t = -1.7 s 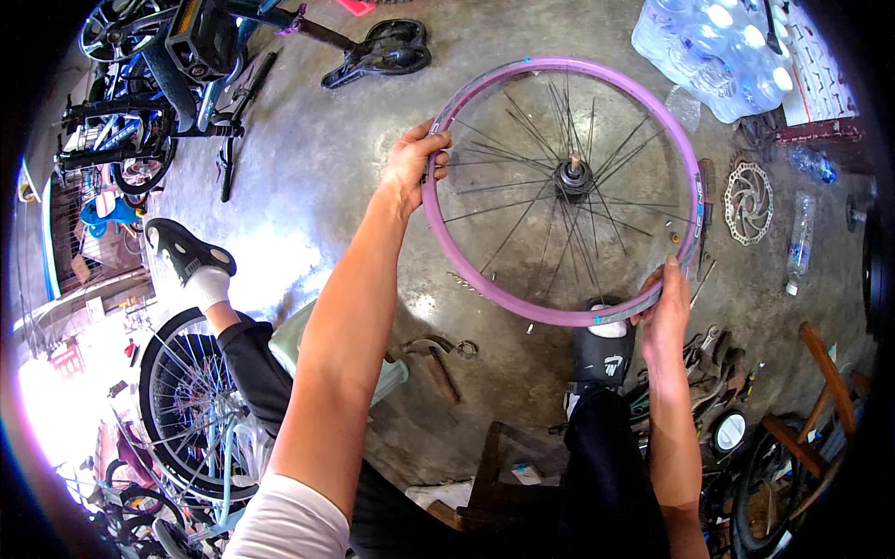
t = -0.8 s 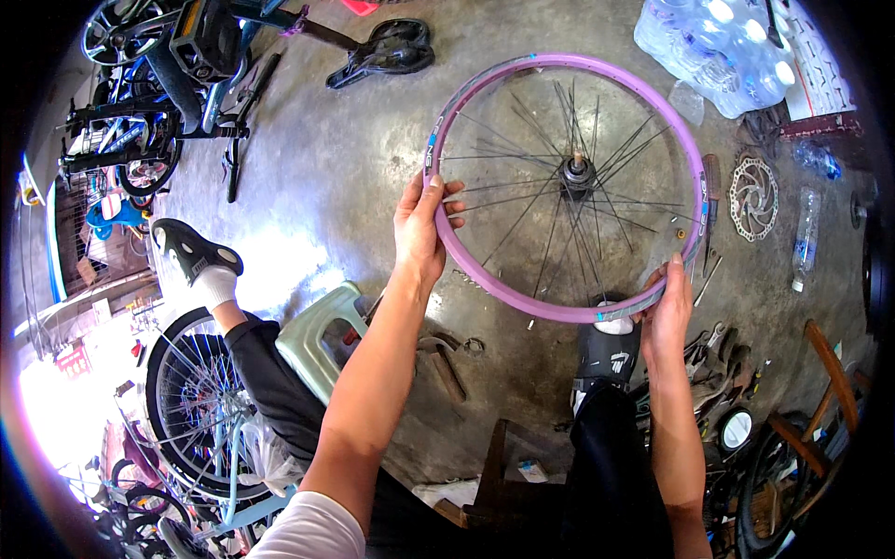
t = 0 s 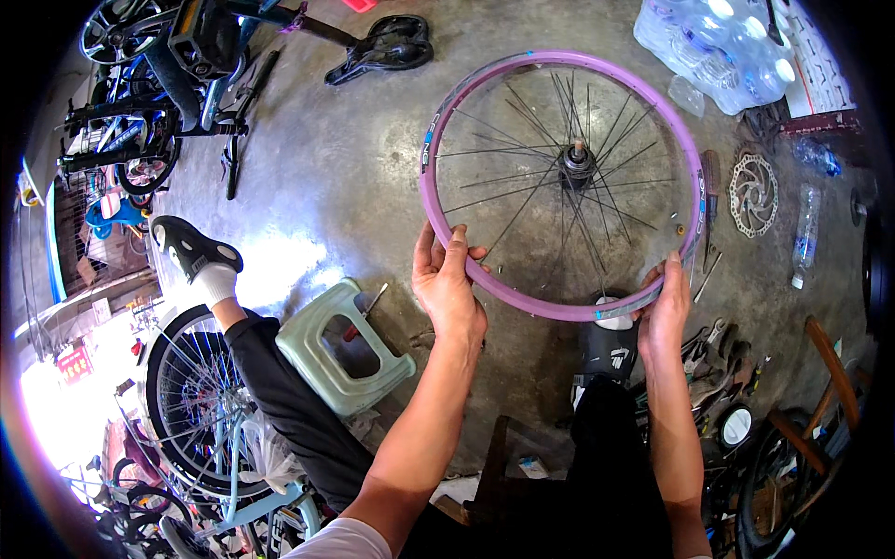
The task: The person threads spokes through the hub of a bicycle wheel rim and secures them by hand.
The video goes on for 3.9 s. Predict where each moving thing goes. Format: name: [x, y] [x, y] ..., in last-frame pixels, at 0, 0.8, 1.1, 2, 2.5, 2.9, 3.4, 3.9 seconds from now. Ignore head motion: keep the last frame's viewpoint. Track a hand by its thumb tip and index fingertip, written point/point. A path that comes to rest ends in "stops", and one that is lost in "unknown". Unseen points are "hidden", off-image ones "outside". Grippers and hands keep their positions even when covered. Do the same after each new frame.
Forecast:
left hand: [460, 233]/[437, 218] [481, 280]/[469, 272] [488, 280]/[478, 270] [462, 245]/[439, 222] [437, 219]/[413, 201] [433, 161]/[432, 149] [616, 175]/[624, 189] [609, 169]/[611, 174]
right hand: [676, 255]/[658, 271] [670, 257]/[653, 271] [669, 258]/[652, 272] [665, 260]/[651, 274] stops

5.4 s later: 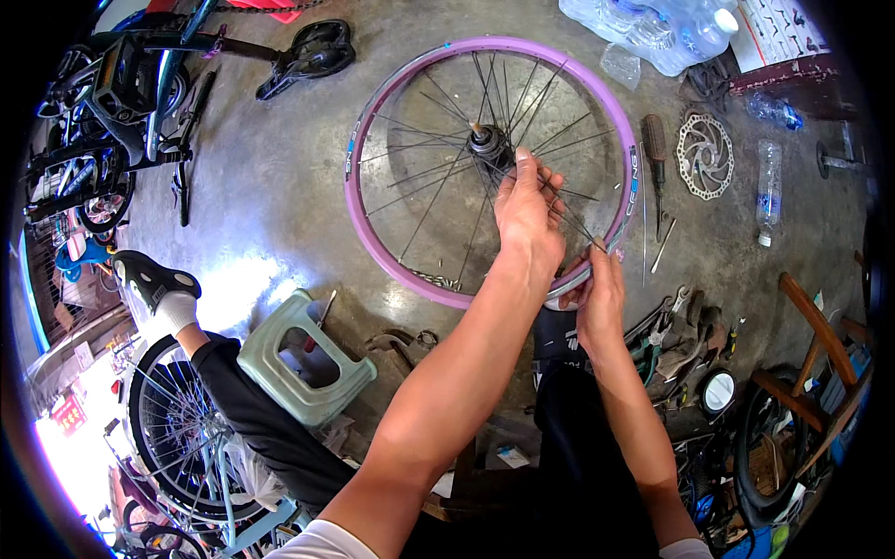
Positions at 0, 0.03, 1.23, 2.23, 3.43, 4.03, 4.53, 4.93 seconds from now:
left hand: [522, 150]/[535, 166] [523, 151]/[535, 166] [537, 185]/[543, 190] [529, 171]/[550, 185] [564, 184]/[571, 177] [572, 194]/[581, 184] [578, 193]/[589, 187] [578, 197]/[590, 192]
right hand: [598, 245]/[585, 250] [598, 245]/[585, 249] [600, 260]/[588, 249] [597, 259]/[584, 252] [610, 260]/[593, 255] [621, 261]/[600, 251] [628, 259]/[602, 249] [628, 254]/[599, 244]

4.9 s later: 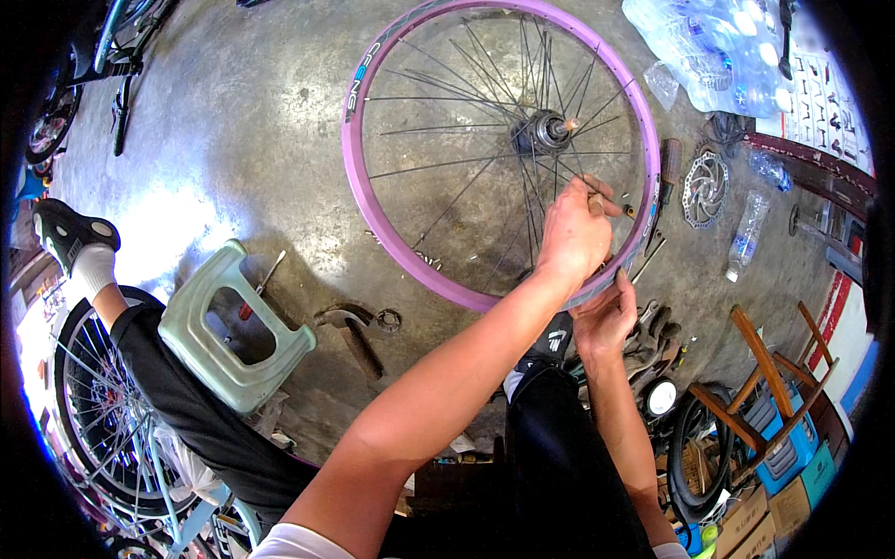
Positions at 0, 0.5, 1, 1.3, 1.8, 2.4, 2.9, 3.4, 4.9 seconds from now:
purple bicycle wheel with hub and spokes: [501, 154] [501, 152] [503, 149] [507, 150] [508, 149] [508, 152] [506, 152] [511, 145] [520, 157]
left hand: [594, 200]/[604, 197] [594, 199]/[603, 198] [592, 195]/[601, 193] [593, 192]/[602, 191] [592, 188]/[600, 187] [594, 189]/[603, 188] [597, 193]/[604, 192] [594, 189]/[602, 188] [575, 238]/[552, 208]

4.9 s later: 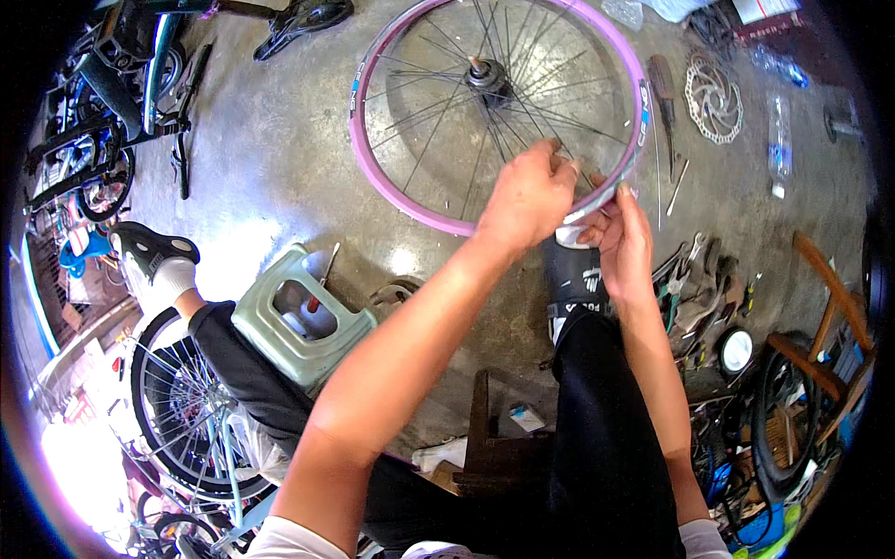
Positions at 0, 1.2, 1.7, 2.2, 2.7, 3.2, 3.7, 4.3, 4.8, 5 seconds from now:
purple bicycle wheel with hub and spokes: [499, 109] [498, 108] [528, 110] [535, 111] [541, 103] stops
small silver spoke nipple: hidden hidden [598, 203] [612, 193] [626, 184] [628, 175] [612, 177] [601, 167] stops
left hand: [569, 166]/[549, 149] [562, 167]/[558, 167] [566, 143]/[577, 160] [566, 142]/[571, 155] [568, 128]/[577, 144] [559, 128]/[573, 143] [552, 124]/[568, 140] [558, 129]/[570, 146] stops
right hand: [627, 186]/[594, 182] [498, 260]/[498, 249] [605, 211]/[603, 195] [609, 231]/[608, 213] [630, 197]/[621, 187] [631, 188]/[628, 172] [615, 189]/[613, 181] [602, 182]/[603, 170] [603, 186]/[607, 181] [599, 185]/[606, 179]

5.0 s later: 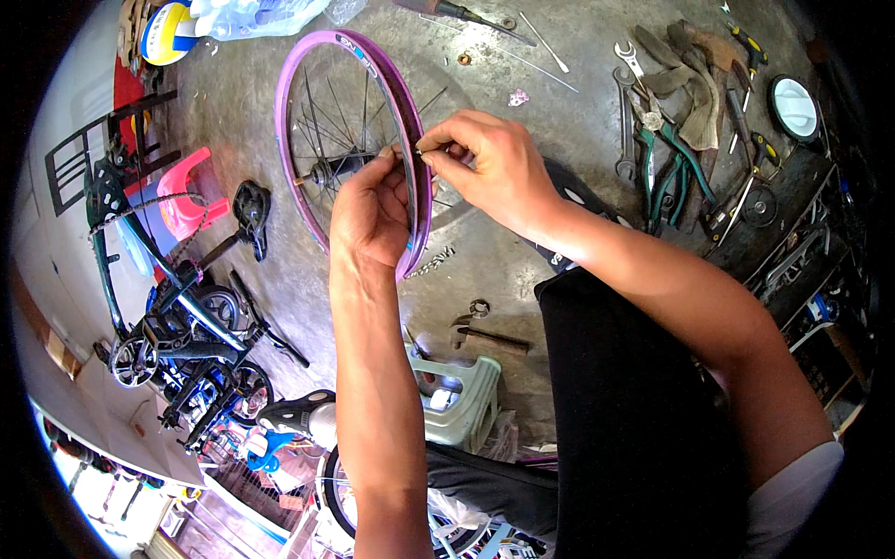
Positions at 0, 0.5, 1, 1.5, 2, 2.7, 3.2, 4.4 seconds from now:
left hand: [383, 153]/[407, 146] [389, 151]/[410, 144] [392, 154]/[412, 148] [395, 152]/[414, 146] [398, 151]/[417, 144] [414, 150]/[433, 144] [416, 148]/[433, 141] [414, 144]/[427, 136]
right hand: [431, 156]/[433, 144] [433, 153]/[449, 143] [428, 154]/[443, 145] [435, 154]/[449, 141] [440, 156]/[453, 141] [448, 154]/[457, 142] [454, 152]/[459, 144] [453, 143]/[457, 129]

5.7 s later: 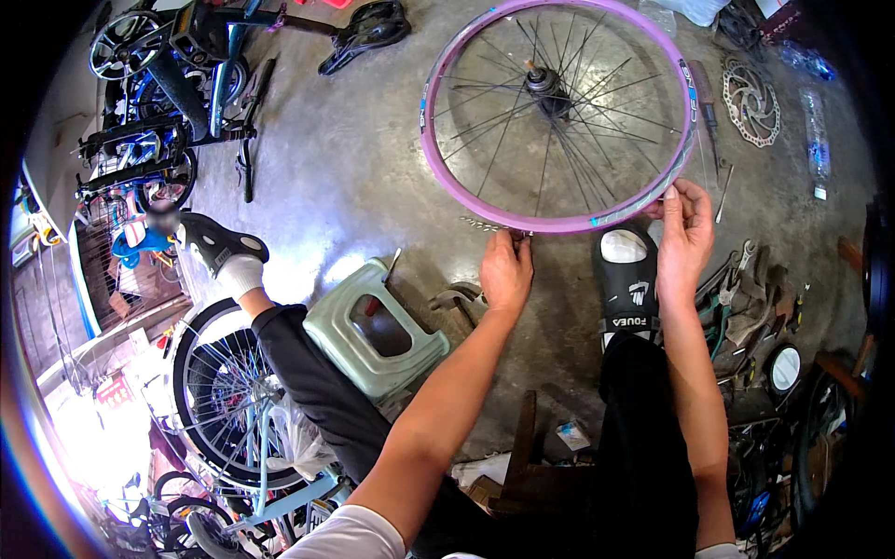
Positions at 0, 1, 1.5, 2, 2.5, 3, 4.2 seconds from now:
purple bicycle wheel with hub and spokes: [559, 112] [561, 117] [563, 116] [562, 118] [559, 126] [560, 132] [558, 139]
small silver spoke nipple: [512, 235] [596, 224] [658, 218] [675, 212] [692, 187] [702, 168] [672, 257]
left hand: [524, 242]/[514, 240] [597, 272]/[591, 264] [656, 219]/[651, 213] [641, 152]/[640, 136] [638, 163]/[636, 160] [639, 176]/[637, 176] [661, 256]/[660, 260]
right hand: [671, 190]/[669, 183] [656, 213]/[667, 200] [658, 229]/[658, 221] [678, 221]/[671, 218] [698, 192]/[690, 192] [701, 174]/[702, 172] [677, 263]/[682, 256]

